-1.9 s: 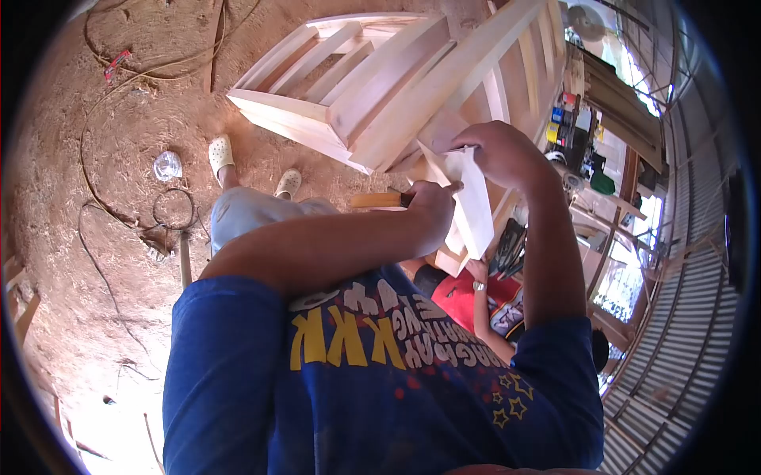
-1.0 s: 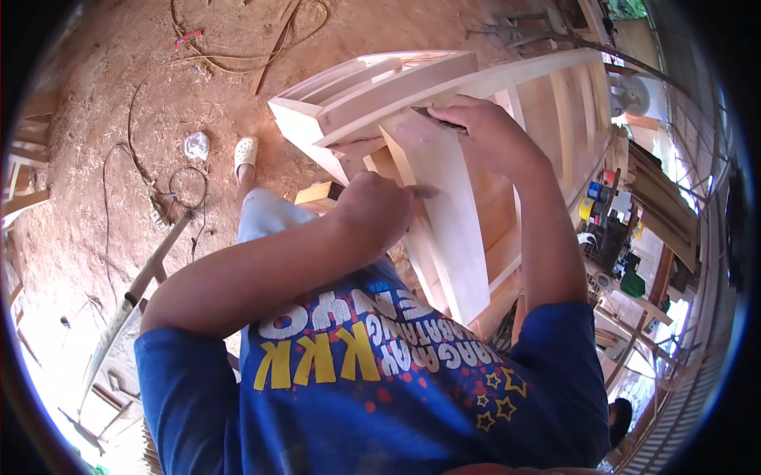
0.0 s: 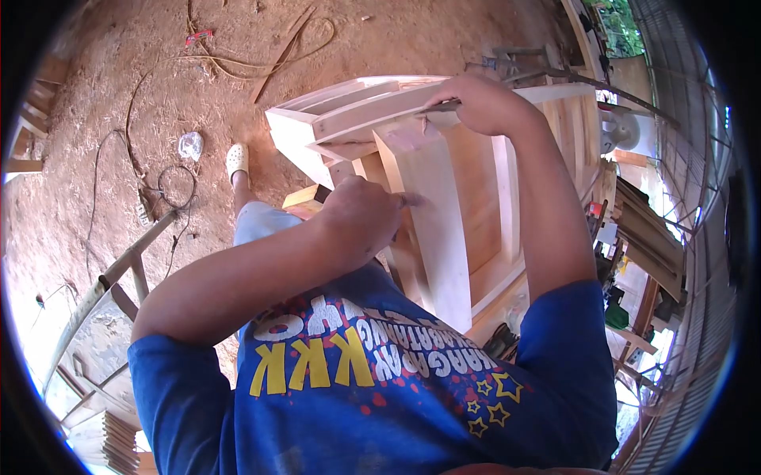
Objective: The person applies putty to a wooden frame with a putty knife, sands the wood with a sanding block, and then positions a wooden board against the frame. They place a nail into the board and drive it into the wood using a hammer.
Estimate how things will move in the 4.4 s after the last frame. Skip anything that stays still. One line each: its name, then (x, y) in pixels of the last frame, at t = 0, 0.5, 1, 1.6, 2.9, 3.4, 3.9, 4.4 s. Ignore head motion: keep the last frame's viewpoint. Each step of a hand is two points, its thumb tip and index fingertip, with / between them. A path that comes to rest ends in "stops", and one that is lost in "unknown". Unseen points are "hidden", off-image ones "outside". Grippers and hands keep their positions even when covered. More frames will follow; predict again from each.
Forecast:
black putty knife: (439, 109) (443, 128) (426, 110) (431, 134) (424, 154) (419, 164) (407, 147) (434, 162)
small wooden block with putty: (304, 199) (306, 201) (306, 201) (306, 204) (313, 215) (314, 217) (314, 214) (309, 212)
left hand: (376, 229)/(418, 194) (369, 228)/(418, 192) (382, 233)/(421, 193) (375, 235)/(420, 191) (387, 240)/(425, 200) (394, 245)/(423, 202) (391, 243)/(423, 204) (379, 238)/(371, 230)
right hand: (469, 107)/(434, 106) (472, 122)/(438, 129) (455, 110)/(421, 107) (461, 134)/(427, 130) (458, 158)/(420, 151) (458, 172)/(420, 159) (429, 152)/(416, 150) (405, 170)/(400, 159)

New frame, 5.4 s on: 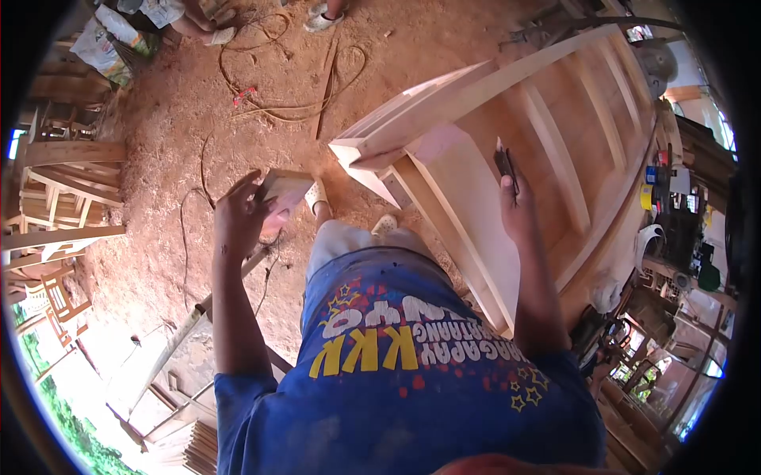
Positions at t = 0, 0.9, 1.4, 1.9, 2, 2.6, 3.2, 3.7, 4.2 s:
black putty knife: (505, 164) (463, 83) (341, 105) (284, 38) (278, 31) (283, 54) outside outside (332, 137)
small wooden block with putty: (282, 199) (249, 132) (280, 101) (273, 26) (281, 15) (282, 3) outside outside outside
left hand: (269, 202)/(260, 171) (215, 130)/(225, 123) (237, 76)/(258, 75) outside/(273, 10) outside outside outside outside outside
right hand: (507, 176)/(510, 153) (469, 76)/(463, 69) (355, 116)/(331, 86) (282, 46)/(285, 28) (271, 42)/(276, 25) (277, 71)/(288, 47) outside outside (340, 165)/(352, 141)

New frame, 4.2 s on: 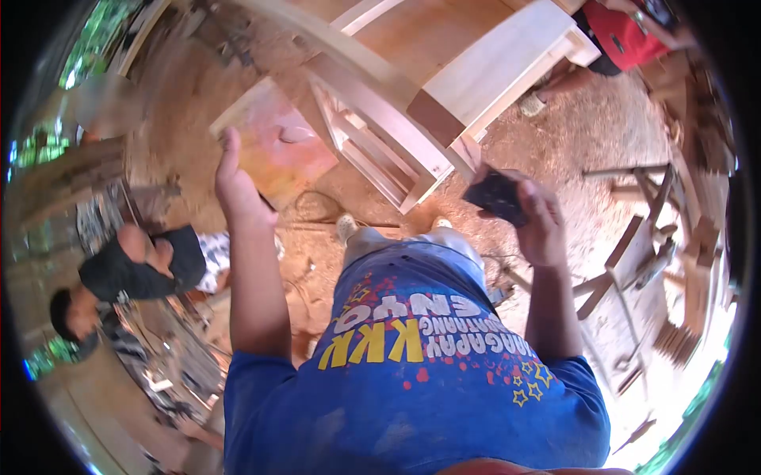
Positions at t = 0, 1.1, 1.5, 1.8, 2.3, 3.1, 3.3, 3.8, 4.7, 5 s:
black putty knife: (495, 194) (490, 237) (498, 235) (503, 240) (518, 279) (453, 286) (447, 278) (431, 216) (452, 207) (451, 212)
small wooden block with putty: (275, 142) (363, 7) stops
pale wooden board: (497, 69) (497, 69) (497, 69) (497, 69) (507, 86) (484, 132) (481, 134) (478, 142) (468, 152) (475, 146)
left hand: (229, 130)/(261, 120) outside outside (504, 64)/(486, 26) (517, 114)/(508, 47) (513, 148)/(510, 77) (515, 152)/(511, 80) (513, 149)/(509, 78) (511, 143)/(510, 79) (512, 140)/(510, 76)
right hand: (529, 182)/(491, 176) (515, 257)/(504, 230) (522, 252)/(506, 226) (521, 253)/(507, 228) (532, 293)/(522, 267) (464, 302)/(466, 287) (440, 287)/(452, 286) (414, 225)/(450, 206) (429, 218)/(452, 209) (422, 222)/(436, 222)

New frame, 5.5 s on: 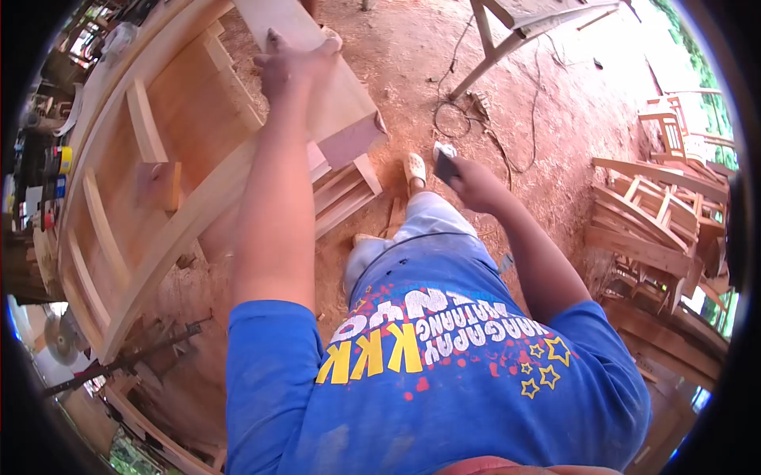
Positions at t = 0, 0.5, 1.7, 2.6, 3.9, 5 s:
black putty knife: (445, 165) (464, 98) (405, 146) (377, 158) (385, 152) (379, 172)
right hand: (454, 180)/(450, 169) (471, 109)/(463, 93) (409, 182)/(385, 160) (384, 184)/(378, 146) (391, 184)/(367, 155) (386, 202)/(370, 169)

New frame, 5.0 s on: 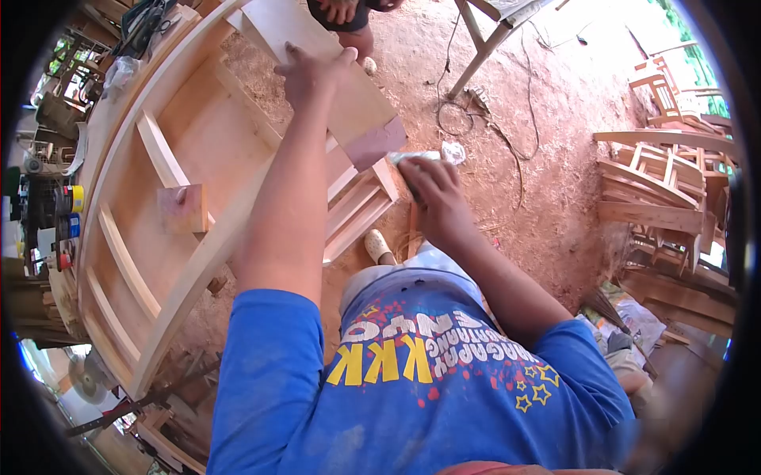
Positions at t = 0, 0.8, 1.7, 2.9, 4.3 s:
black putty knife: (411, 165) (378, 181) (394, 203) (445, 134) (444, 22)
pale wooden board: (326, 74) (326, 75) (327, 80) (323, 69) (317, 54)
right hand: (422, 194)/(404, 163) (377, 218)/(362, 187) (411, 216)/(387, 202) (450, 161)/(434, 142) (451, 21)/(447, 10)

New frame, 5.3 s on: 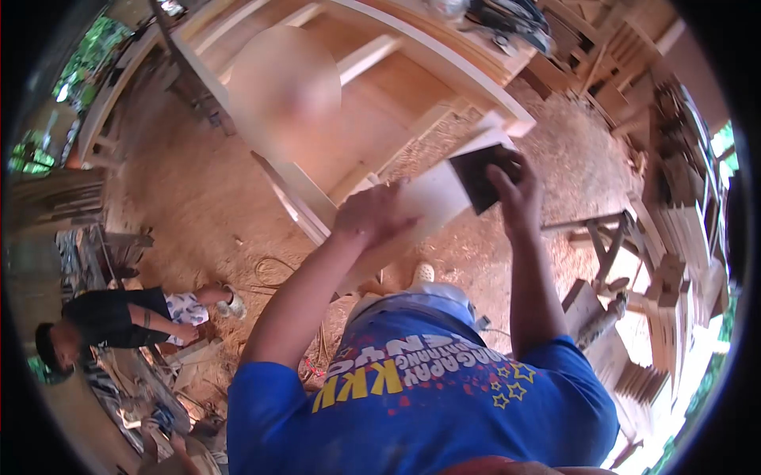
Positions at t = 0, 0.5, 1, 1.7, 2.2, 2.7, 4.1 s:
black putty knife: (482, 176) (429, 131) (299, 64) (293, 81) stops
pale wooden board: (416, 209) (405, 215) (413, 205) (403, 211) (446, 194) (439, 122) (414, 66)
left hand: (421, 219)/(400, 178) (410, 209)/(389, 196) (415, 200)/(385, 193) (412, 202)/(383, 199) (420, 203)/(383, 210) (421, 154)/(384, 132) (404, 79)/(425, 54)
right hand: (493, 167)/(500, 152) (442, 122)/(442, 107) (301, 53)/(301, 52) (385, 148)/(386, 149) (434, 186)/(434, 168) (468, 122)/(458, 91) (475, 94)/(456, 48)

